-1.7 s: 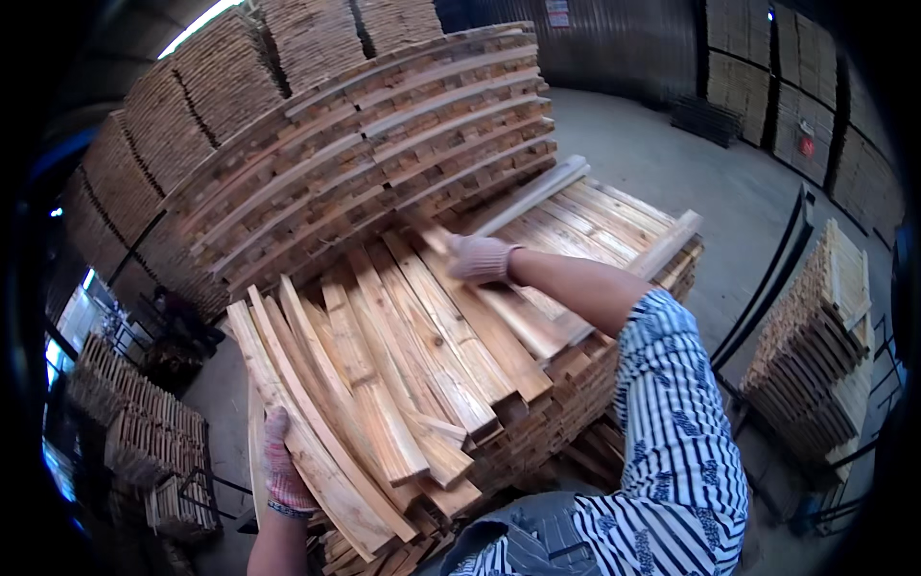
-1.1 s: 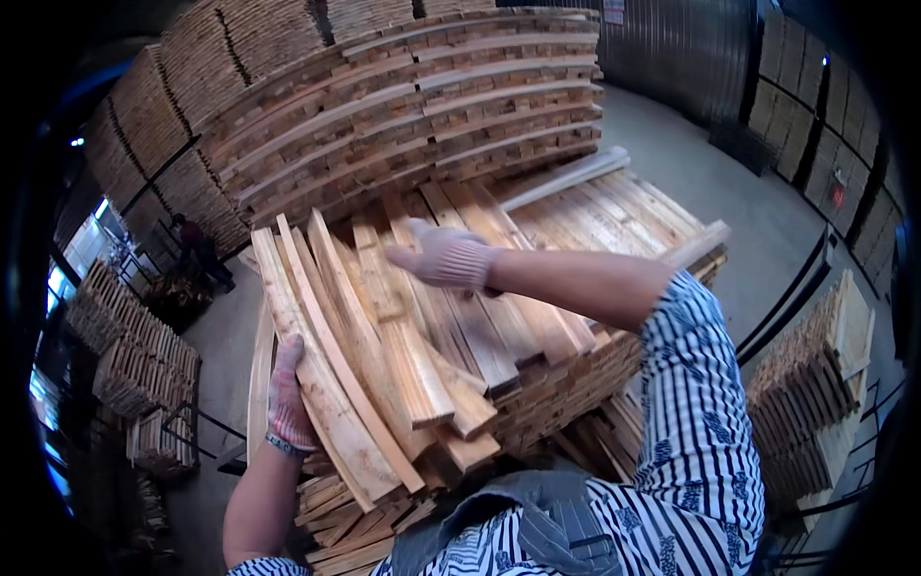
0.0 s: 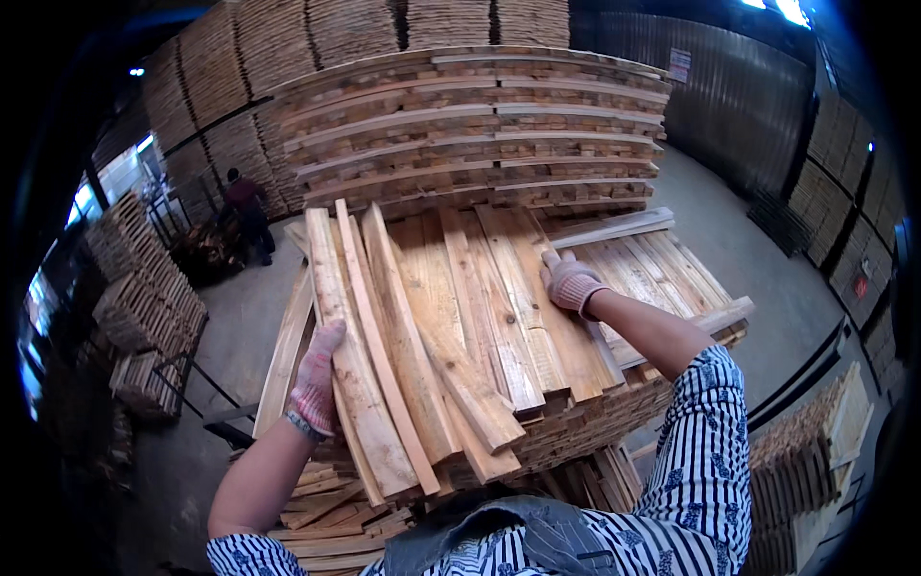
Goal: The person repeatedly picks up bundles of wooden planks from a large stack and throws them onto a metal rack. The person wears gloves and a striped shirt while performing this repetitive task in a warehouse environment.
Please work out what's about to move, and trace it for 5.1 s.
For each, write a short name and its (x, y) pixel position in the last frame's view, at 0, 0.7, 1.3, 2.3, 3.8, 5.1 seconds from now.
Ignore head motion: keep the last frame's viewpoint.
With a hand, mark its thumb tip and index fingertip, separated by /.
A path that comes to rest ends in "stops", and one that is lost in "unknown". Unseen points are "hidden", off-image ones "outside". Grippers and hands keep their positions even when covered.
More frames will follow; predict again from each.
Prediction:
bundle of wooden planks: (377, 353) (384, 362) (371, 359) (373, 358) (365, 319) (498, 197)
pair of tan wooden planks: hidden (444, 356) (427, 329) (621, 275) (617, 274) hidden
long thin wooden strip: hidden hidden hidden hidden (272, 178) (408, 161)
left hand: (339, 322)/(369, 317) (337, 330)/(368, 323) (332, 331)/(361, 324) (338, 326)/(371, 322) (320, 273)/(349, 274) (464, 179)/(474, 180)
right hand: (543, 274)/(551, 259) (377, 308)/(412, 293) (379, 314)/(410, 263) (591, 243)/(581, 251) (333, 280)/(367, 227) (526, 200)/(514, 185)

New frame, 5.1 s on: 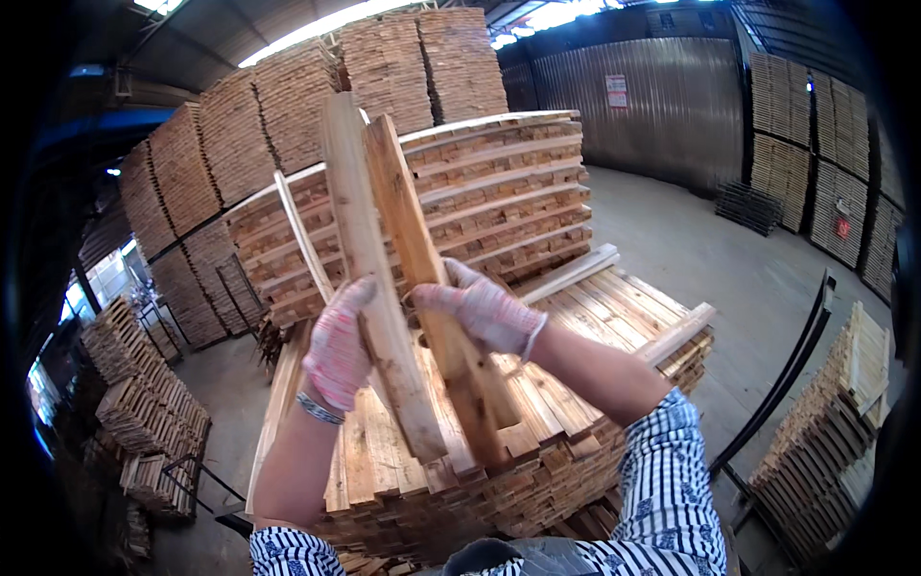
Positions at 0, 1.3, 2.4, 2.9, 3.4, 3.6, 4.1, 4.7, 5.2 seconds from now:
bundle of wooden planks: (400, 288) (518, 301) hidden hidden hidden hidden hidden hidden hidden
long thin wooden strip: (319, 274) (345, 306) (352, 327) (336, 317) hidden hidden hidden hidden hidden
left hand: (364, 280)/(379, 276) (495, 272)/(505, 269) (559, 491)/(558, 455) outside outside outside outside unknown
right hand: (420, 286)/(420, 272) (527, 297)/(527, 284) (367, 341)/(393, 295) (423, 336)/(398, 303) (444, 307)/(419, 292) (344, 318)/(318, 287) outside outside outside

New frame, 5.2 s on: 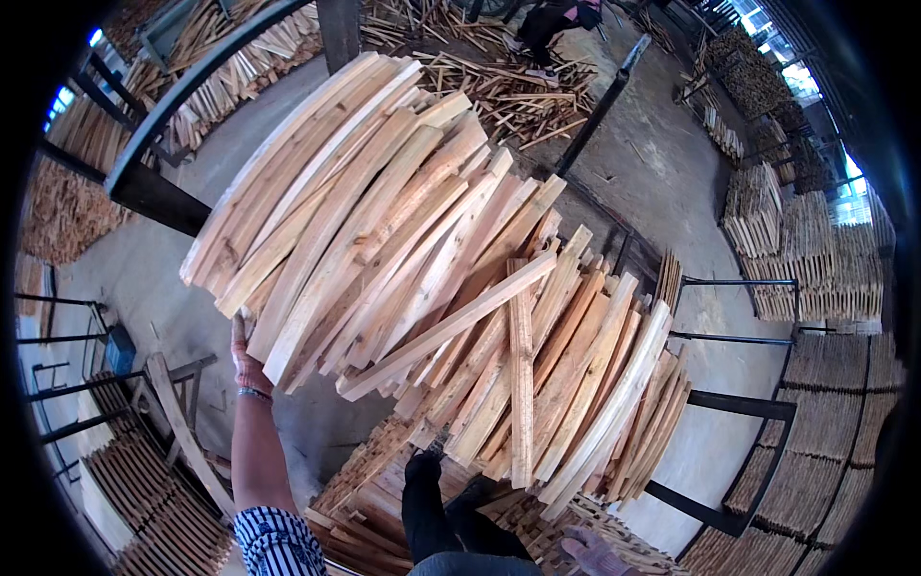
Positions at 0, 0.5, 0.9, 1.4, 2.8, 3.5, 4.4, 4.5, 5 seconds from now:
bundle of pale wooden planks: (360, 252) (419, 274) (456, 280) (430, 280) (447, 286) (455, 320) (468, 424) (477, 418) (605, 518)
left hand: (239, 317)/(264, 314) (396, 384)/(400, 363) (424, 383)/(412, 364) (321, 259)/(315, 240) (468, 319)/(425, 271) (488, 365)/(443, 327) (497, 475)/(486, 450) (510, 468)/(502, 451) (662, 554)/(639, 539)
right hand: (562, 543)/(564, 530) (461, 282)/(497, 282) (504, 307)/(517, 302) (479, 313)/(512, 311) (505, 317)/(514, 313) (523, 364)/(525, 353) (559, 474)/(539, 441) (545, 476)/(544, 439) (692, 546)/(668, 511)

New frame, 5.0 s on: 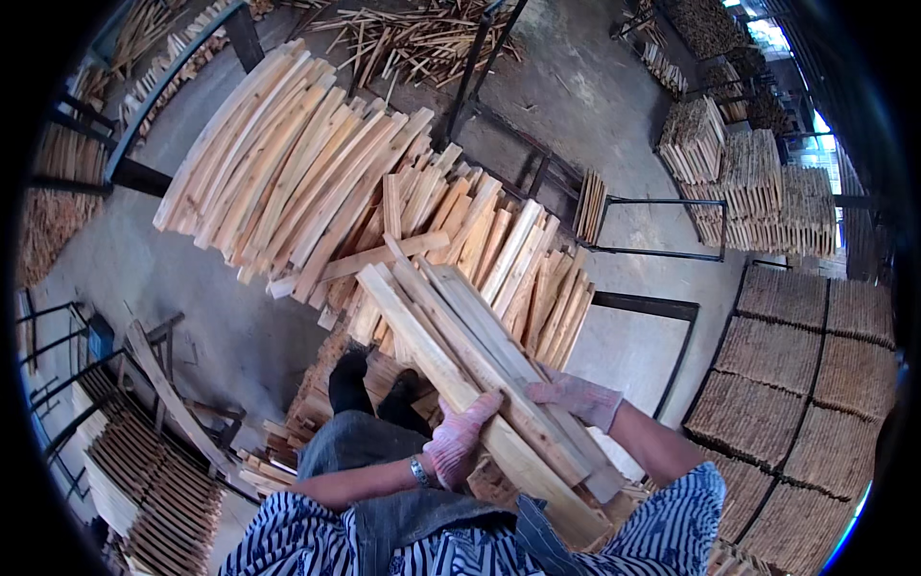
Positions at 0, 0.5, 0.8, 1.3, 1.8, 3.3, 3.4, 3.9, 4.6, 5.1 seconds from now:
bundle of pale wooden planks: (489, 389) (475, 366) (459, 375) (487, 401) (706, 499) outside outside outside outside outside
left hand: (493, 396)/(486, 388) (444, 329)/(481, 346) (417, 341)/(458, 349) (456, 395)/(470, 402) (705, 470)/(689, 438) outside outside outside outside outside
right hand: (522, 392)/(514, 366) (493, 332)/(491, 336) (466, 336)/(474, 341) (503, 423)/(530, 374) (689, 556)/(736, 502) outside outside outside outside outside

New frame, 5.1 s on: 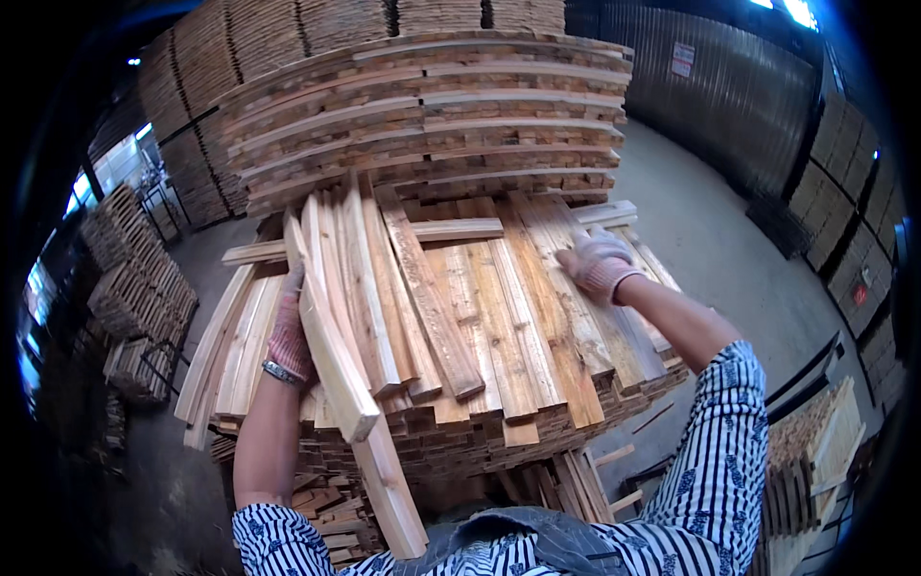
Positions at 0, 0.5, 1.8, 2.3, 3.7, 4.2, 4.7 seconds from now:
pair of pale wooden planks: (604, 295) (583, 287) (583, 287) (583, 287) (583, 287) (583, 287) hidden
reddish wooden planks: (429, 295) (451, 272) (507, 303) (661, 270) (597, 319) stops
few light wooden planks: hidden hidden hidden hidden (370, 314) (391, 299) (351, 244)
left hand: (301, 258)/(345, 262) (302, 261)/(346, 261) (301, 261)/(348, 264) (294, 268)/(334, 263) (295, 265)/(332, 264) (296, 272)/(325, 259) (299, 265)/(320, 259)
right hand: (555, 253)/(573, 234) (423, 235)/(436, 237) (463, 297)/(487, 247) (628, 242)/(620, 251) (336, 260)/(375, 260) (373, 272)/(379, 268) (336, 199)/(342, 194)

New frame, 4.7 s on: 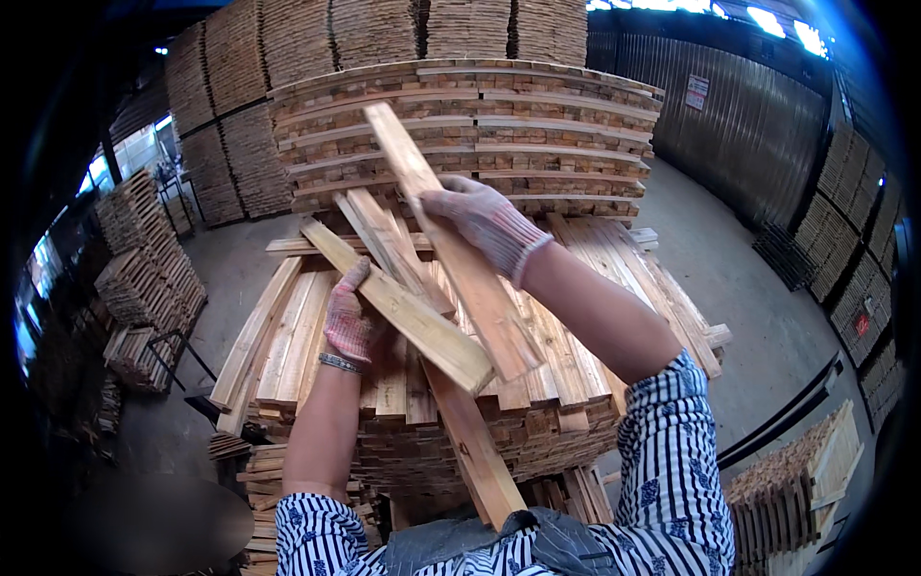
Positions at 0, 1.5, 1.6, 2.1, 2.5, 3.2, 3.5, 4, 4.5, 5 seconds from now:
bundle of pale wooden planks: (396, 302) (468, 225) (452, 272) (452, 283) (446, 276) (442, 280) (447, 286) (403, 346) (419, 342) (337, 288)
few light wooden planks: (453, 238) (641, 194) (663, 253) (691, 271) (678, 289) (678, 297) (681, 289) (681, 289) (681, 289) hidden
left hand: (364, 260)/(382, 257) (472, 191)/(476, 184) (460, 224)/(469, 227) (451, 251)/(462, 260) (443, 251)/(456, 259) (443, 254)/(455, 264) (432, 232)/(457, 245) (390, 309)/(391, 302) (387, 318)/(382, 296) (383, 388)/(386, 355)
right hand: (422, 199)/(420, 197) (585, 186)/(608, 167) (623, 242)/(644, 231) (671, 258)/(670, 258) (654, 271)/(662, 281) (662, 273)/(662, 274) (608, 264)/(609, 228) (454, 319)/(465, 294) (396, 293)/(402, 293) (364, 305)/(359, 276)

